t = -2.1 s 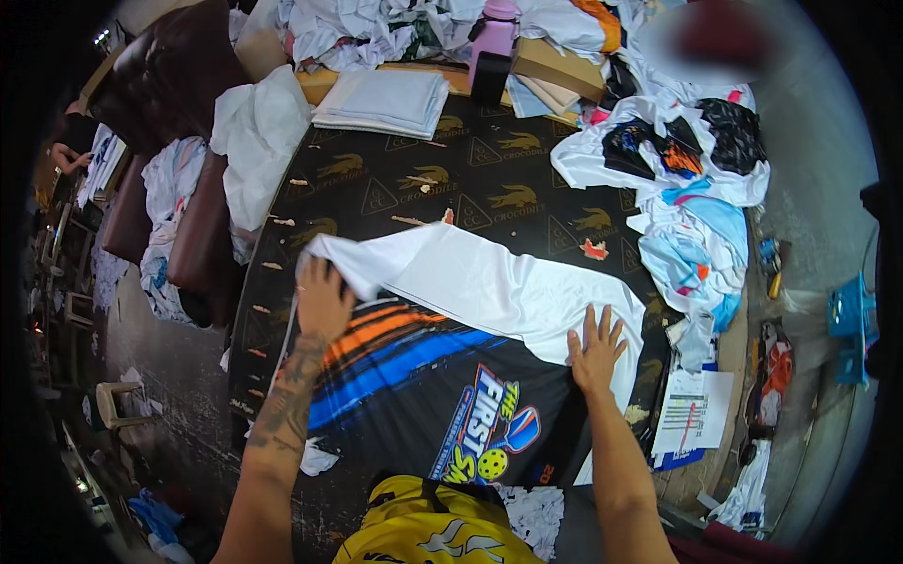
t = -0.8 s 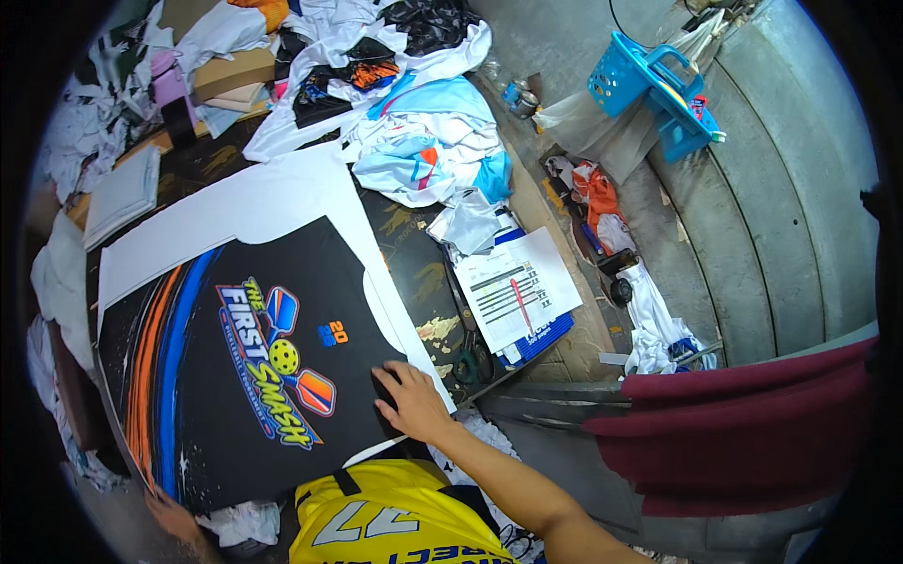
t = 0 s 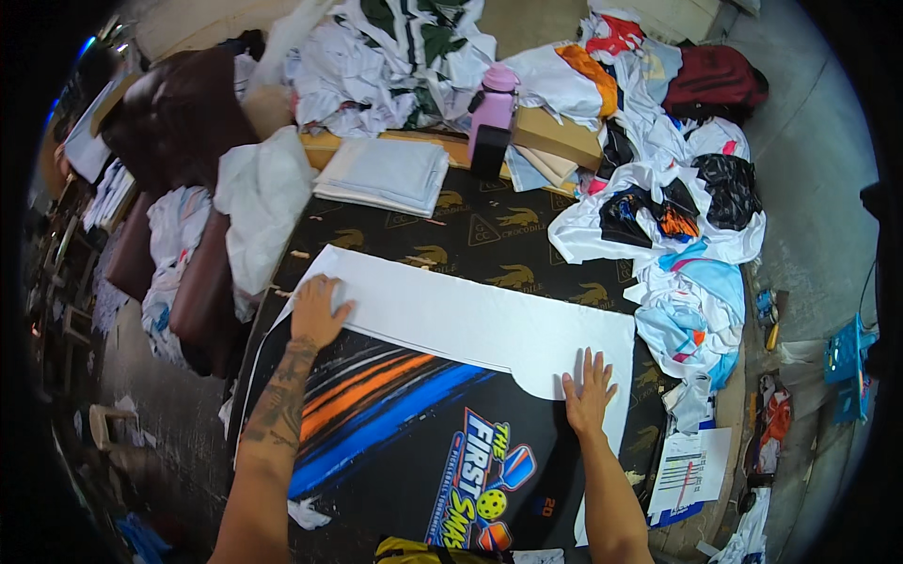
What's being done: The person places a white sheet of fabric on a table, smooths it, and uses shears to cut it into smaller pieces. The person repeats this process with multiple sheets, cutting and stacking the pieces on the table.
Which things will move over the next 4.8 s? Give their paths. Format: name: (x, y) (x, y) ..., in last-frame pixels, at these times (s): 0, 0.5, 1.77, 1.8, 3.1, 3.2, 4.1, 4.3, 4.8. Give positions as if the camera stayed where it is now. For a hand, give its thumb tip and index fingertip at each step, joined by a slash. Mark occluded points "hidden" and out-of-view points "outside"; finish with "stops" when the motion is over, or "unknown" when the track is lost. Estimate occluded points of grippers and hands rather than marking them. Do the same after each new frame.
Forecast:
jersey fabric panel with First Smash logo: (444, 402) (457, 379) (465, 448) (467, 435) (445, 398) (445, 396) (448, 409) (434, 407) (454, 410)
left hand: (348, 303)/(336, 275) (322, 252)/(310, 223) (265, 334)/(264, 339) (276, 319)/(273, 325) (437, 354)/(440, 317) (504, 375)/(514, 347) (459, 425)/(433, 390) (318, 405)/(299, 381) (302, 302)/(303, 280)
right hand: (561, 376)/(588, 351) (601, 346)/(619, 317) (682, 459)/(686, 451) (685, 437)/(688, 434) (583, 505)/(595, 504) (579, 503)/(587, 502) (618, 493)/(626, 489) (578, 427)/(584, 405) (607, 380)/(617, 365)

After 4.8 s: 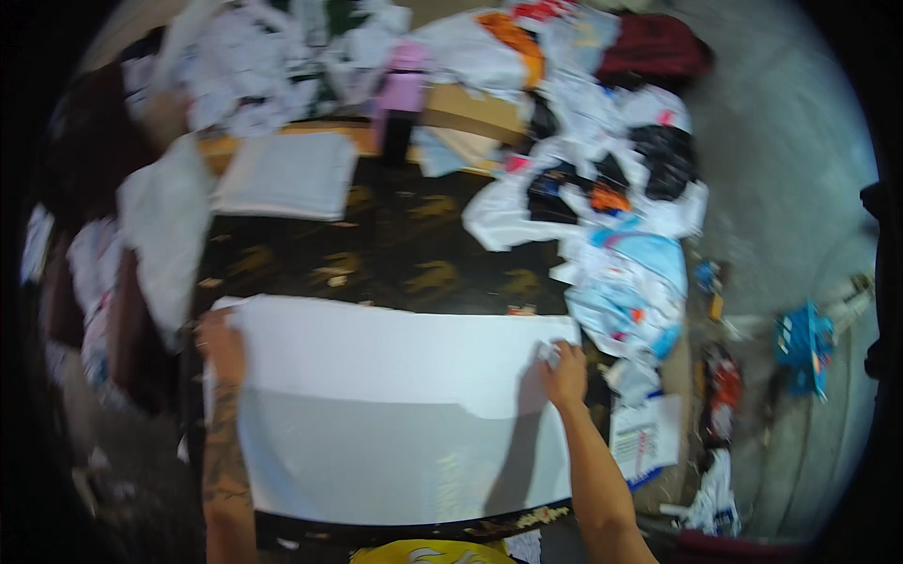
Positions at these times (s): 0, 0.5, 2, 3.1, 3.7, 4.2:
jersey fabric panel with blue and orange Pickle logo: (562, 195) (555, 197) outside outside (395, 432) (370, 418)
left hand: (225, 327)/(221, 305) (257, 427)/(247, 415) outside (216, 541)/(204, 529) (194, 315)/(190, 301) (226, 365)/(215, 360)
right hand: (546, 361)/(555, 346) (590, 222)/(590, 242) outside (655, 510)/(660, 503) (603, 308)/(605, 309) (555, 366)/(563, 352)

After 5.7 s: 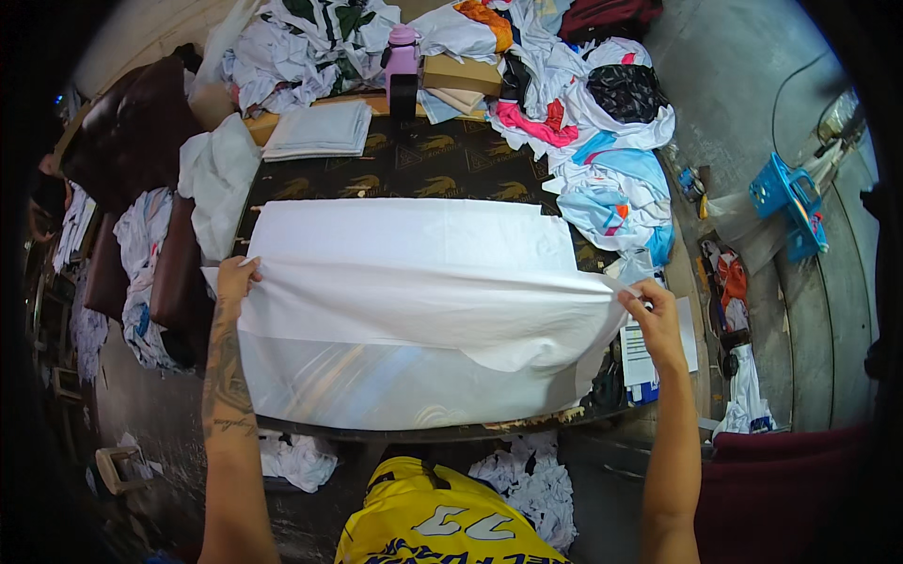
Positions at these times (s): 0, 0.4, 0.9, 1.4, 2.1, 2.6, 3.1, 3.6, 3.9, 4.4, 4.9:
jersey fabric panel with blue and orange Pickle logo: (430, 327) (419, 336) (416, 339) (414, 321) (407, 313) (420, 303) (411, 320) (404, 306) (407, 311) (426, 310) (435, 323)
left hand: (258, 259)/(256, 271) (290, 235)/(279, 238) (287, 223)/(276, 226) (440, 354)/(437, 329) (243, 378)/(228, 377) (288, 261)/(282, 246) (224, 384)/(219, 389) (218, 368)/(213, 368) (237, 383)/(231, 385) (487, 318)/(488, 286) (523, 251)/(528, 251)
right hand: (621, 296)/(622, 298) (570, 259)/(582, 275) (558, 241)/(571, 254) (572, 368)/(581, 366) (583, 384)/(588, 389) (597, 388)/(602, 396) (606, 384)/(608, 384) (627, 364)/(630, 370) (613, 380)/(614, 383) (569, 389)/(571, 380) (580, 401)/(581, 400)

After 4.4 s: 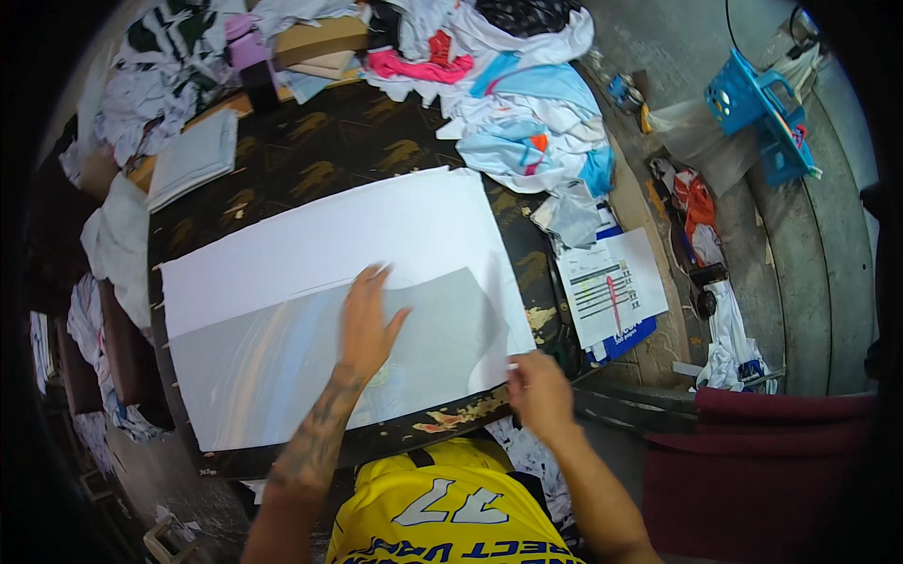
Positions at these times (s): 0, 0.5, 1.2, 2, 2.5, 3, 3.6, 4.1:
jersey fabric panel with blue and orange Pickle logo: (346, 310) (364, 316) (349, 312) (333, 311) (322, 321) (337, 325) stops
large green-handled shears: (569, 343) (569, 343) (569, 343) hidden hidden hidden (570, 364) (501, 438)
left hand: (401, 313)/(391, 278) (432, 216)/(439, 214) (353, 429)/(356, 423) (217, 463)/(215, 463) (222, 454)/(217, 461) (222, 395)/(193, 380) (453, 410)/(448, 400) (451, 406)/(453, 399)
right hand: (513, 372)/(513, 361) (533, 375)/(535, 373) (528, 361)/(539, 368) (504, 357)/(511, 354) (442, 385)/(445, 401) (544, 350)/(556, 341) (550, 385)/(560, 389) (492, 477)/(498, 466)

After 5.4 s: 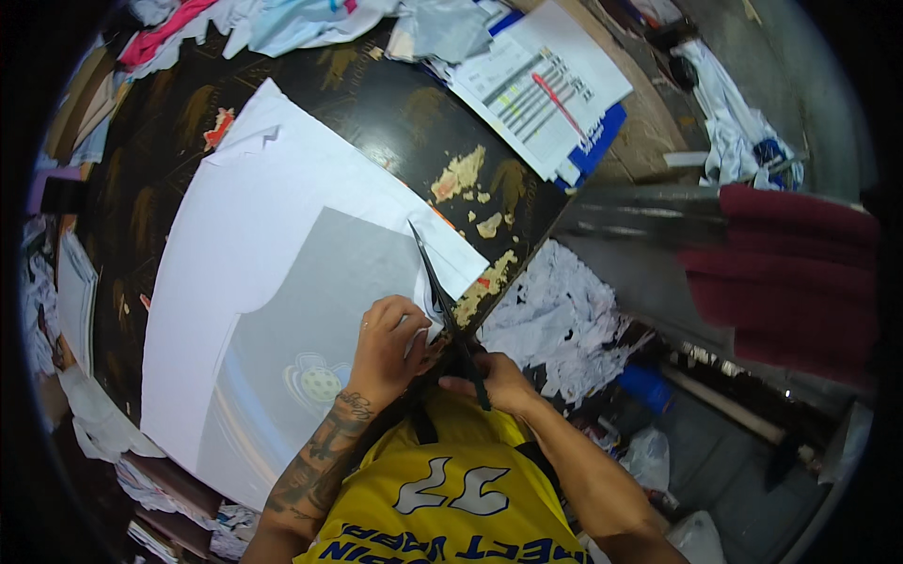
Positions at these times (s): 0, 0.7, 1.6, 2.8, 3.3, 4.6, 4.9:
large green-handled shears: (454, 327) (484, 258) (436, 230) (366, 179) (361, 245) (265, 269) (250, 307)
left hand: (411, 328)/(418, 317) (431, 326)/(425, 296) (356, 272)/(342, 249) (417, 252)/(387, 240) (384, 338)/(363, 322) (315, 346)/(284, 333) (321, 344)/(286, 332)
right hand: (443, 383)/(463, 381) (510, 310)/(520, 287) (465, 280)/(493, 272) (419, 178)/(415, 128) (407, 272)/(421, 217) (297, 282)/(300, 221) (283, 319)/(277, 259)

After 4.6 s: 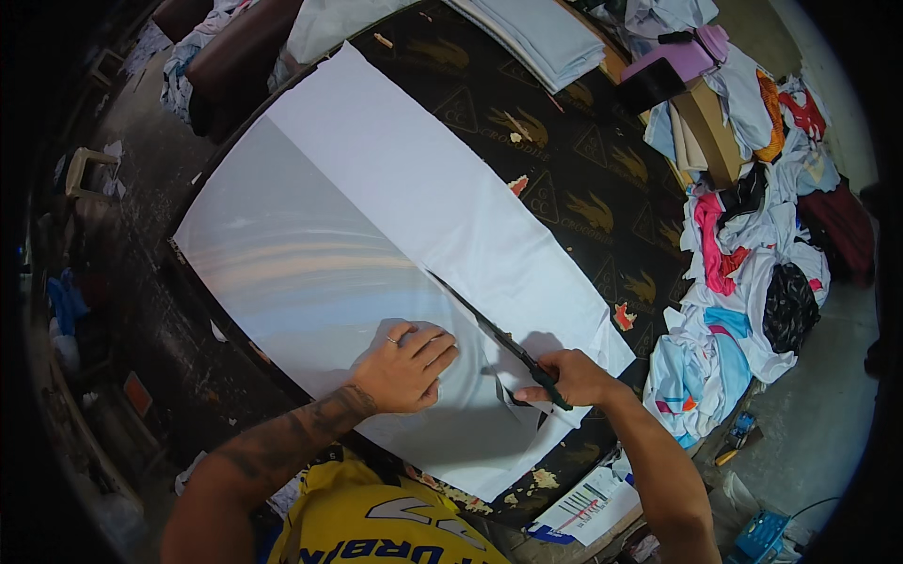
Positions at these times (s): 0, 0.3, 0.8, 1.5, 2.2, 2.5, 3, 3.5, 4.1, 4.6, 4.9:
large green-handled shears: (511, 345) (481, 322) (438, 276) (379, 202) (494, 352) (456, 505) (374, 506) (381, 472) (379, 465) (381, 439) (404, 429)
white fabric offcut strip: hidden hidden hidden hidden (477, 240) (600, 427) outside hidden hidden hidden hidden
left hand: (434, 382)/(450, 351) (435, 387)/(453, 357) (443, 392)/(459, 361) (447, 403)/(465, 367) (398, 191)/(370, 135) (554, 460)/(584, 438) (412, 444)/(421, 437) (409, 436)/(418, 433) (402, 410)/(432, 396) (399, 410)/(429, 396) (393, 406)/(427, 396)
right hand: (511, 397)/(545, 388) (483, 380)/(527, 373) (428, 323)/(472, 321) (373, 252)/(424, 244) (446, 388)/(470, 416) (408, 520)/(404, 533) (332, 520)/(334, 518) (342, 488)/(347, 489) (340, 469)/(326, 471) (352, 427)/(325, 426) (371, 410)/(346, 419)

